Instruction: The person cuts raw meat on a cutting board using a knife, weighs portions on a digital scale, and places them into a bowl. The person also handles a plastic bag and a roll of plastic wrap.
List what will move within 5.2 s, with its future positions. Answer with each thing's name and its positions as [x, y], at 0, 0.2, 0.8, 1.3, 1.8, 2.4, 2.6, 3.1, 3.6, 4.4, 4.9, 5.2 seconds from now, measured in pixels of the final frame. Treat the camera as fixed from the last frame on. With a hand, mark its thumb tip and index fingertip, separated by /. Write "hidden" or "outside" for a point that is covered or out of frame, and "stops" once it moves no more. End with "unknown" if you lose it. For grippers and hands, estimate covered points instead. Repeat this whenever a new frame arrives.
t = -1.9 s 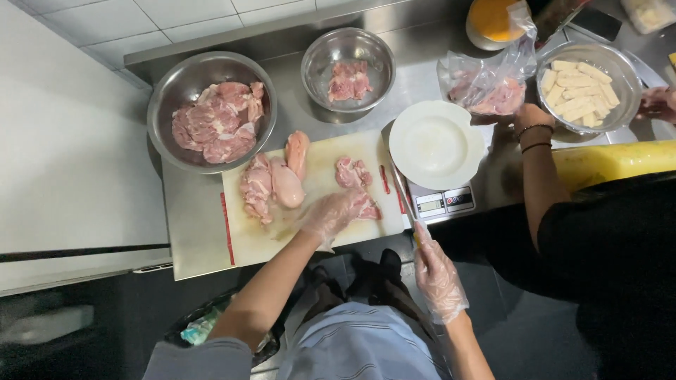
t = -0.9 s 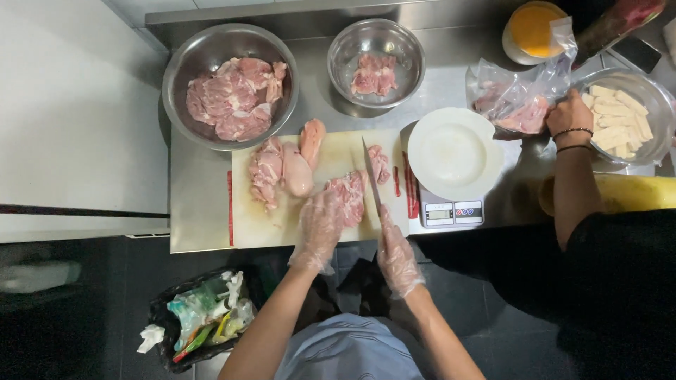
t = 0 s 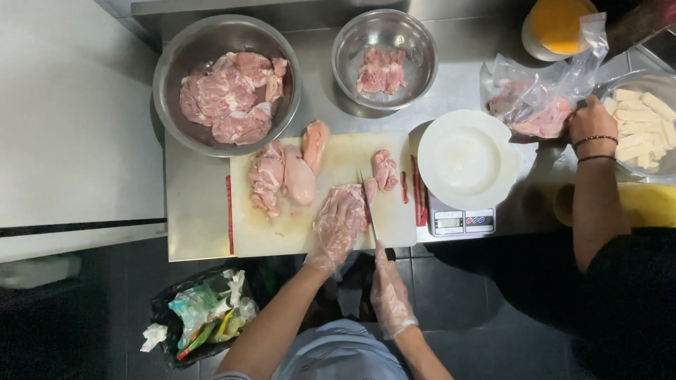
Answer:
yellow-handled knife: [371, 222] [362, 192] [364, 187] [379, 194] [392, 247] [358, 197] [360, 206] stops
white plate: [467, 159] [467, 159] [467, 159] [467, 159] [467, 159] [467, 159] [467, 159] [467, 159] [435, 119] [471, 173] stops
flat piece of raw meat: [346, 208] [344, 204] [345, 203] [348, 208] [342, 209] [345, 204] [415, 182] [469, 160] [433, 127] [467, 178] stops
left hand: [354, 218]/[359, 200] [353, 210]/[355, 197] [355, 210]/[353, 199] [339, 211]/[320, 203] [335, 203]/[329, 208] [353, 203]/[340, 197] [430, 158]/[433, 170] [445, 150]/[441, 138] [397, 173]/[399, 151] [422, 200]/[406, 200] [403, 196]/[404, 184] [450, 186]/[458, 173]
right hand: [377, 270]/[378, 241] [375, 244]/[370, 217] [373, 239]/[372, 214] [388, 241]/[386, 217] [412, 303]/[401, 267] [379, 239]/[362, 213] [403, 259]/[396, 237] [488, 281]/[486, 249] [499, 210]/[506, 187] [507, 238]/[522, 211] [501, 243]/[525, 221] [486, 232]/[487, 218]

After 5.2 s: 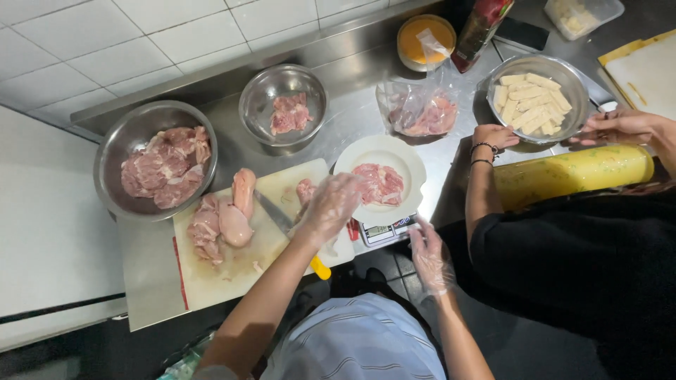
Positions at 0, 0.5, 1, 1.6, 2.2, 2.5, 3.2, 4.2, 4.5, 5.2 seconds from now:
flat piece of raw meat: [378, 185] [377, 188] [278, 107] [277, 116] stops
pink piece of raw meat: hidden hidden hidden hidden [160, 167] [140, 159] [151, 169] [140, 147] [259, 170] [380, 166]
left hand: [357, 196]/[362, 183] [378, 178]/[381, 183] [280, 91]/[277, 98] [160, 163]/[161, 143] [148, 158]/[153, 164] [119, 146]/[121, 140] [151, 164]/[161, 147] [145, 130]/[127, 140] [256, 157]/[259, 153] [393, 138]/[394, 155]
right hand: [412, 229]/[414, 217] [396, 215]/[390, 231] [397, 242]/[388, 247] [362, 259]/[355, 250] [358, 270]/[350, 261] [375, 272]/[365, 266] [357, 260]/[352, 248] [325, 251]/[326, 248] [341, 251]/[341, 242] [388, 279]/[387, 266]

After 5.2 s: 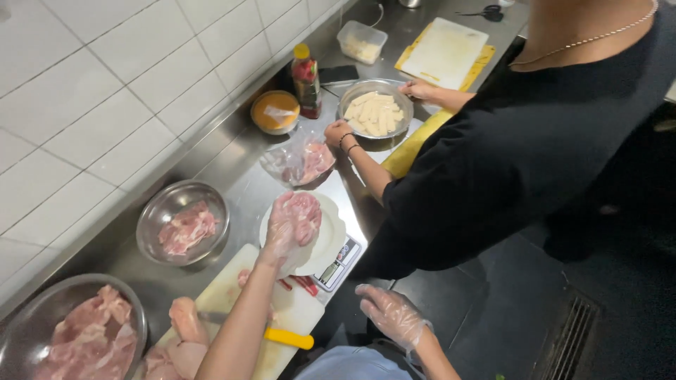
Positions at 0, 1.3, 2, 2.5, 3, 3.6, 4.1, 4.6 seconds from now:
yellow-handled knife: [262, 332] [262, 332] [262, 332] [270, 326] [267, 314] [280, 302] [292, 295] [267, 331]
pink piece of raw meat: [299, 216] [302, 233] [305, 231] [219, 328] [235, 372] [256, 331] [258, 321] [259, 320]
left hand: [295, 190]/[304, 202] [254, 268]/[245, 255] [290, 228]/[290, 232] [218, 313]/[207, 324] [228, 350]/[249, 339] [267, 334]/[252, 347] [235, 320]/[238, 322] [258, 338]/[245, 326]
right hand: [364, 301]/[357, 292] [371, 287]/[364, 269] [377, 285]/[366, 269] [305, 352]/[295, 324] [319, 333]/[304, 318] [323, 325]/[317, 311] [328, 316]/[323, 304] [316, 346]/[291, 336]

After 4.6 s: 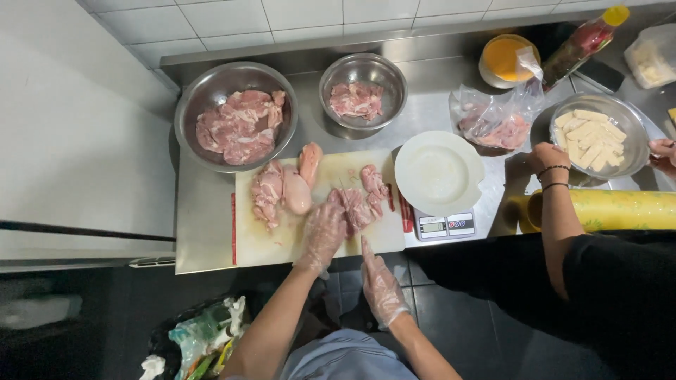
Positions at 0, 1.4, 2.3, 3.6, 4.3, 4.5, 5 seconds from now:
yellow-handled knife: [357, 222] [363, 214] [370, 209] [369, 217] [359, 208] stops
pink piece of raw meat: [353, 209] [341, 207] [349, 214] [346, 218] [327, 179] [375, 166] [440, 180]
left hand: [339, 220]/[340, 203] [356, 220]/[350, 215] [353, 211]/[350, 204] [343, 205]/[335, 207] [339, 168]/[331, 183] [391, 166]/[388, 164] [430, 161]/[423, 167]
right hand: [372, 266]/[365, 241] [375, 269]/[373, 240] [382, 247]/[377, 218] [388, 259]/[376, 231] [365, 235]/[356, 218] [391, 242]/[386, 221] [486, 218]/[486, 199]

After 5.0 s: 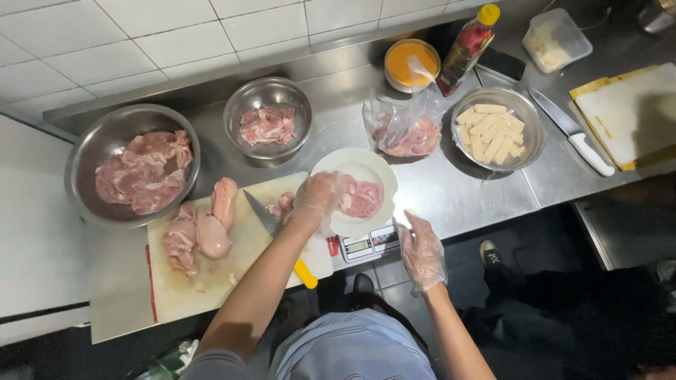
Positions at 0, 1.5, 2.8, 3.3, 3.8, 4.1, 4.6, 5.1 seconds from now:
yellow-handled knife: [277, 234] [277, 234] [277, 234] [277, 234] [277, 234] [278, 240] [288, 239] [296, 243]
pink piece of raw meat: [358, 197] [360, 196] [268, 131] stops
marbled piece of raw meat: [154, 194] [154, 194] [154, 194] [171, 192] [92, 177] [123, 187] [186, 241] [268, 245]
left hand: [342, 182]/[339, 187] [350, 181]/[344, 191] [159, 219]/[161, 213] [166, 191]/[165, 187] [104, 162]/[109, 136] [128, 175]/[131, 157] [194, 215]/[211, 227] [264, 269]/[270, 254]
right hand: [406, 230]/[404, 211] [387, 211]/[397, 191] unknown

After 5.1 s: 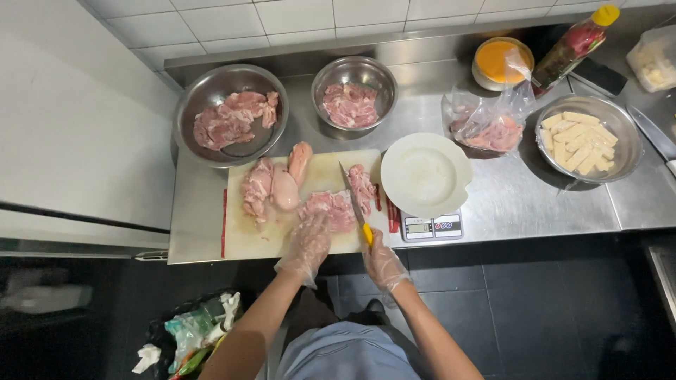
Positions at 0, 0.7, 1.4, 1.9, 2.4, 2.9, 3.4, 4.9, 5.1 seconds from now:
yellow-handled knife: [358, 213] [364, 215] [336, 227] [339, 245] [367, 228] [368, 222] [384, 208] [330, 240] [330, 239]
marbled piece of raw meat: [330, 211] [329, 213] [324, 217] [323, 216] [322, 217] [320, 226] [331, 214] [321, 215] [319, 216]
left hand: [323, 232]/[329, 220] [329, 227]/[311, 220] [303, 233]/[312, 220] [309, 227]/[316, 226] [336, 221]/[331, 227] [325, 209]/[318, 214] [313, 216]/[312, 213] [317, 237]/[312, 234] [317, 236]/[312, 233]
right hand: [367, 252]/[369, 236] [369, 261]/[375, 242] [355, 272]/[344, 247] [345, 281]/[348, 254] [364, 283]/[374, 255] [369, 270]/[376, 243] [386, 260]/[391, 233] [344, 284]/[339, 256] [344, 287]/[339, 258]

